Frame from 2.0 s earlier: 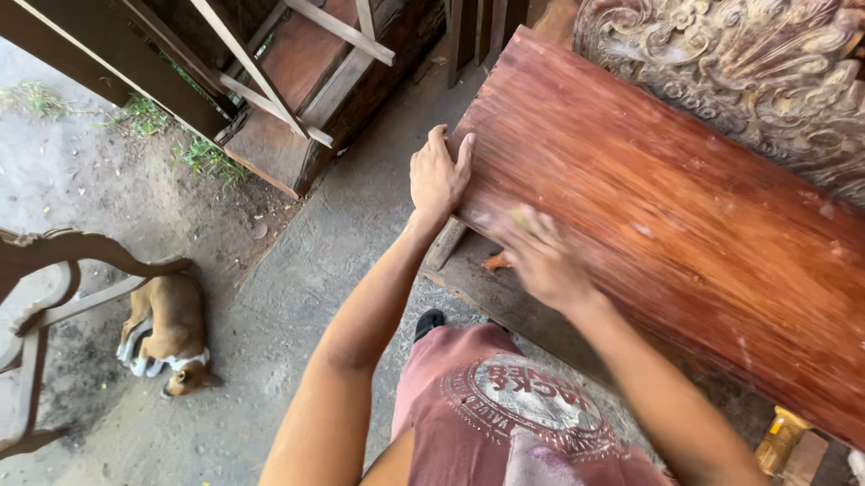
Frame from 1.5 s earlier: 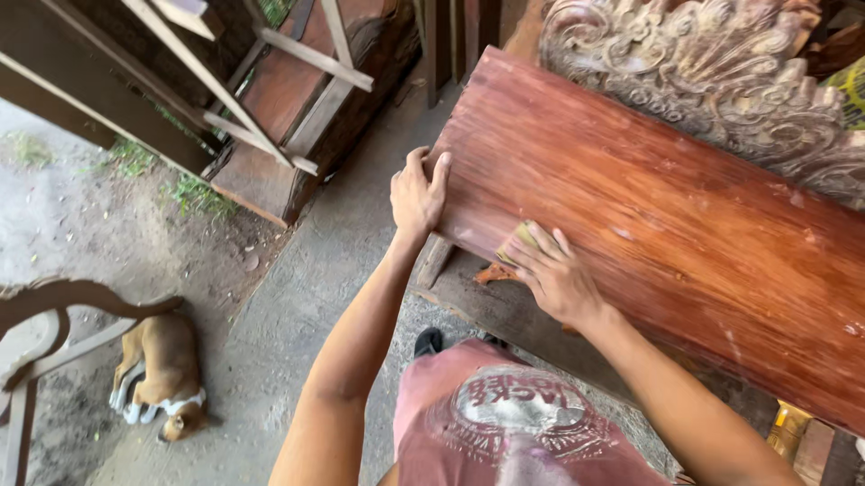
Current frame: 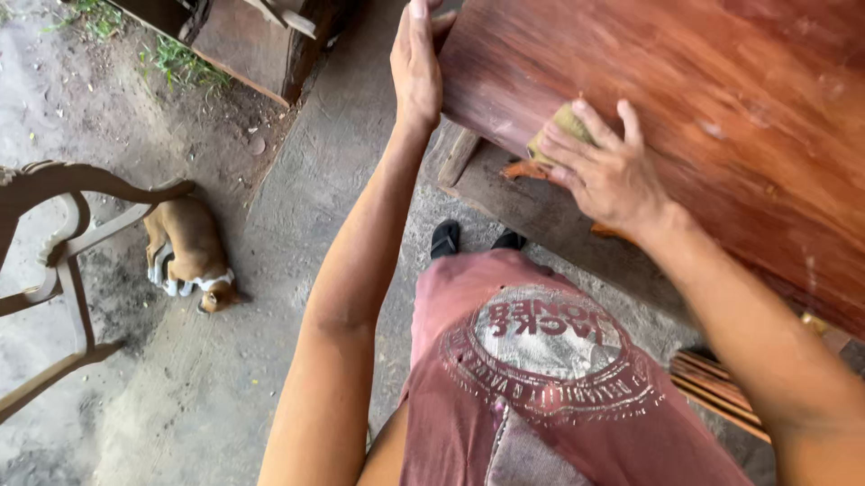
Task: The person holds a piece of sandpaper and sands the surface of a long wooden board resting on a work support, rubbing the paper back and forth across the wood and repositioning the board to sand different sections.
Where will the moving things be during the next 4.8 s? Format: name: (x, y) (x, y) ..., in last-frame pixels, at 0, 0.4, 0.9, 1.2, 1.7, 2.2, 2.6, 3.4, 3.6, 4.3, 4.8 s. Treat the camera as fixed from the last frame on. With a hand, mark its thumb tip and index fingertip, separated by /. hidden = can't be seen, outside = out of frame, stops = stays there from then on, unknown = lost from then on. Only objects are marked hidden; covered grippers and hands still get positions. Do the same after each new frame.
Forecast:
folded piece of sandpaper: (562, 136) (525, 108) (476, 64) (654, 162) (648, 124) (600, 124) (762, 267) (701, 229) (669, 209) (716, 245) (802, 272)
left hand: (411, 1)/outside outside outside (506, 29)/(454, 10) (501, 25)/(455, 3) (498, 17)/(452, 5) (490, 26)/(446, 3) (481, 27)/(439, 1) (475, 24)/outside (631, 89)/(628, 22) (737, 110)/(747, 37)
right hand: (530, 159)/(519, 139) (496, 128)/(485, 104) (480, 100)/(465, 71) (607, 173)/(601, 141) (601, 139)/(600, 111) (558, 147)/(559, 121) (724, 276)/(742, 250) (662, 228)/(678, 207) (638, 220)/(646, 201) (704, 262)/(717, 248) (792, 279)/(830, 266)

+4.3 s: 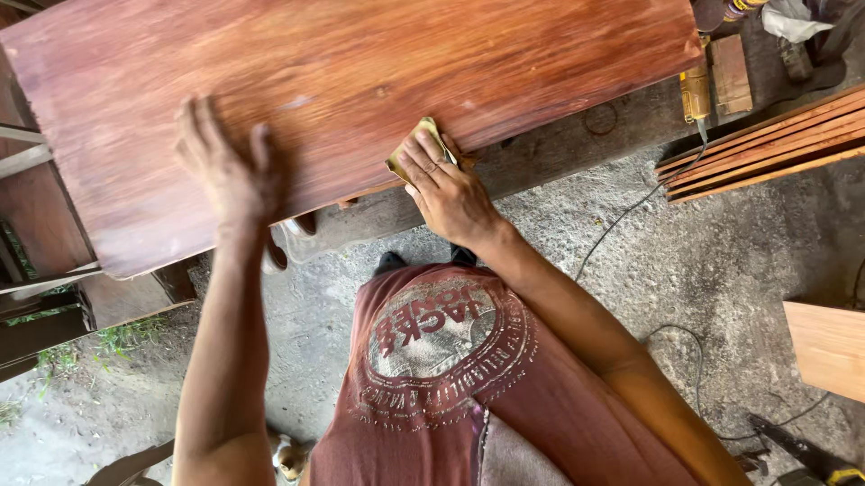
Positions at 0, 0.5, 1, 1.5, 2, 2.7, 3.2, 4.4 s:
folded piece of sandpaper: (423, 149) (500, 102) (597, 88) (655, 73) (698, 65) (624, 81) (689, 60) (706, 73)
left hand: (250, 124)/(194, 95) (327, 58)/(277, 13) (333, 53)/(282, 18) (330, 56)/(280, 19) (327, 57)/(281, 19) (317, 55)/(278, 20) stops
right hand: (435, 165)/(424, 152) (504, 111)/(504, 81) (599, 89)/(599, 91) (644, 79)/(650, 62) (653, 79)/(668, 56) (635, 75)/(639, 59) (645, 71)/(658, 64) (663, 77)/(685, 57)

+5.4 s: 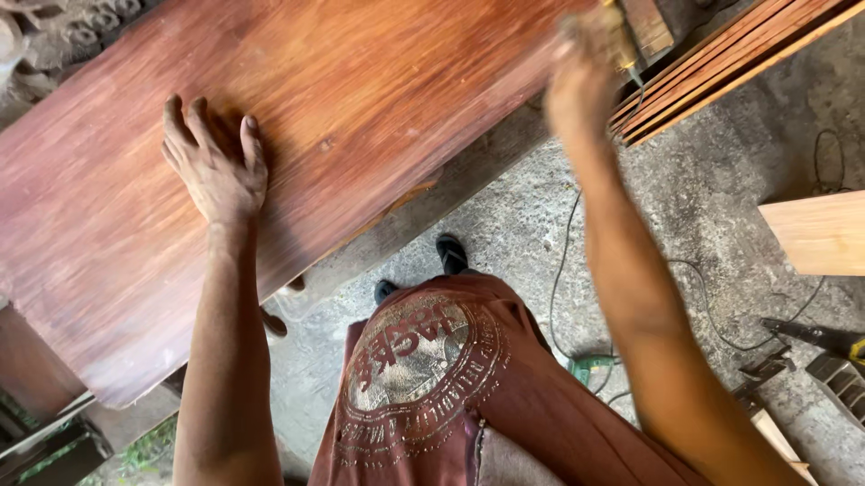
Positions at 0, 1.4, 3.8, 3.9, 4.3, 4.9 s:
folded piece of sandpaper: (592, 32) (489, 36) (174, 289) (198, 264) (140, 318) (292, 158)
left hand: (248, 122)/(200, 101) (235, 182)/(178, 166) (237, 263)/(195, 226) (261, 234)/(222, 190) (203, 264)/(171, 225) (294, 197)/(275, 158)
right hand: (562, 54)/(569, 37) (465, 77)/(464, 63) unknown

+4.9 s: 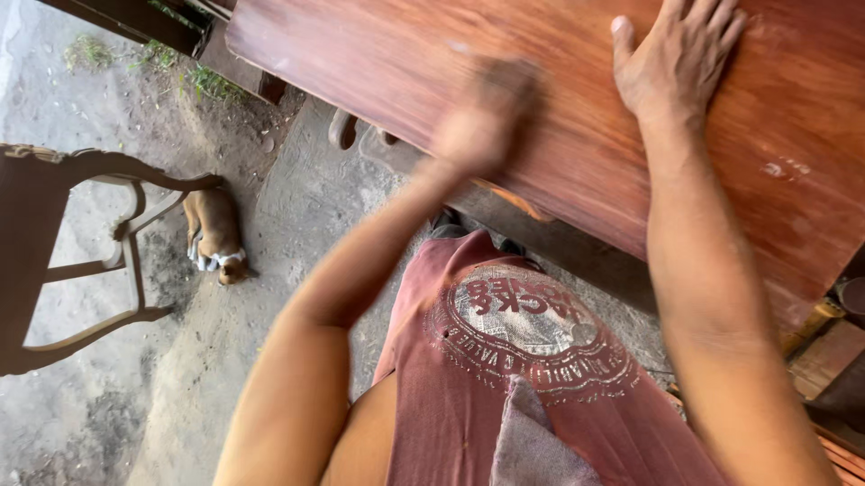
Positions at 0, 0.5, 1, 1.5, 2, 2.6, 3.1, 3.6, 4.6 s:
folded piece of sandpaper: (508, 81) (559, 114) (519, 108) (420, 49) (338, 12) outside outside (486, 58) outside
left hand: (472, 102)/(501, 66) (508, 136)/(548, 105) (490, 126)/(529, 99) (411, 73)/(433, 31) (357, 29)/outside (329, 13)/outside (405, 22)/outside (439, 69)/(467, 34) outside
right hand: (625, 29)/outside (622, 29)/outside (622, 30)/outside outside outside outside outside outside outside

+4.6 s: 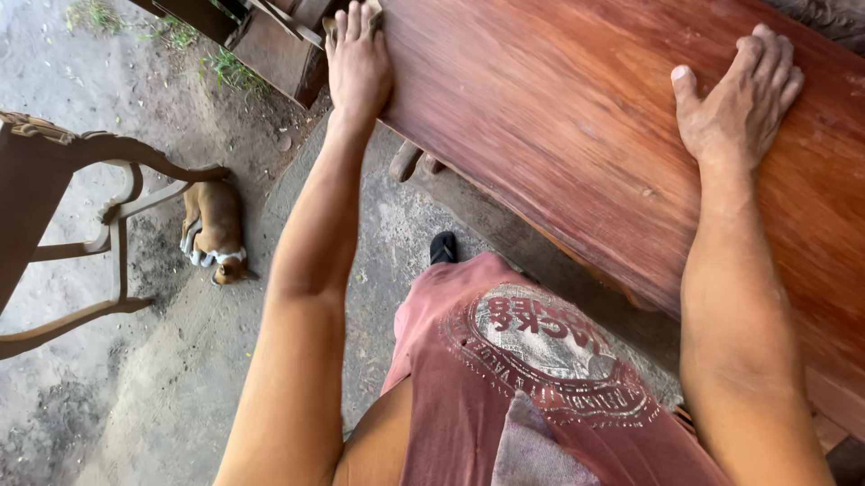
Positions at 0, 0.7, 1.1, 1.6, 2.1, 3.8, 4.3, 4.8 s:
folded piece of sandpaper: (355, 22) (341, 45) (397, 35) (562, 65) hidden (711, 248) (691, 194) (854, 329)
left hand: (423, 32)/(414, 5) (390, 75)/(374, 45) (437, 52)/(434, 28) (534, 85)/(557, 49) outside (712, 113)/(750, 40) (693, 119)/(730, 55) (705, 116)/(739, 50)
right hand: (683, 73)/(749, 42) (699, 88)/(744, 56) (699, 97)/(742, 66) (693, 92)/(752, 53) (707, 81)/(752, 51) (679, 250)/(696, 235) (682, 234)/(698, 219) (775, 318)/(806, 303)

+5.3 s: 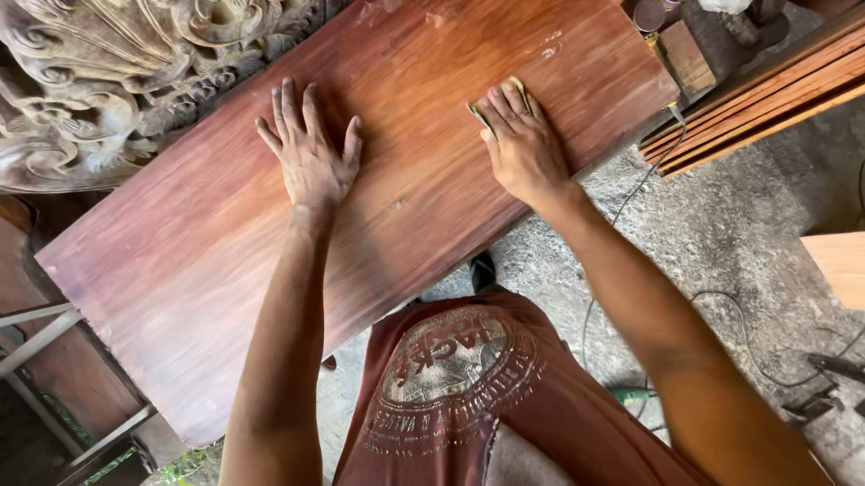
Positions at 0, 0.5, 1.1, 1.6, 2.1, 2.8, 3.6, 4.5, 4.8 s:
folded piece of sandpaper: (503, 105) (579, 38) (467, 100) (572, 33) (535, 69) (590, 36) outside (474, 41) (486, 37)
left hand: (354, 123)/(306, 87) (370, 129)/(329, 104) (371, 118)/(325, 85) (370, 112)/(322, 79) (368, 112)/(320, 80) (366, 110)/(322, 81) stops
right hand: (518, 99)/(521, 91) (553, 62)/(549, 48) (534, 63)/(530, 34) (552, 46)/(547, 36) (555, 45)/(549, 37) (565, 55)/(561, 50) (535, 13)/outside (481, 46)/(474, 37) (492, 40)/(488, 18)

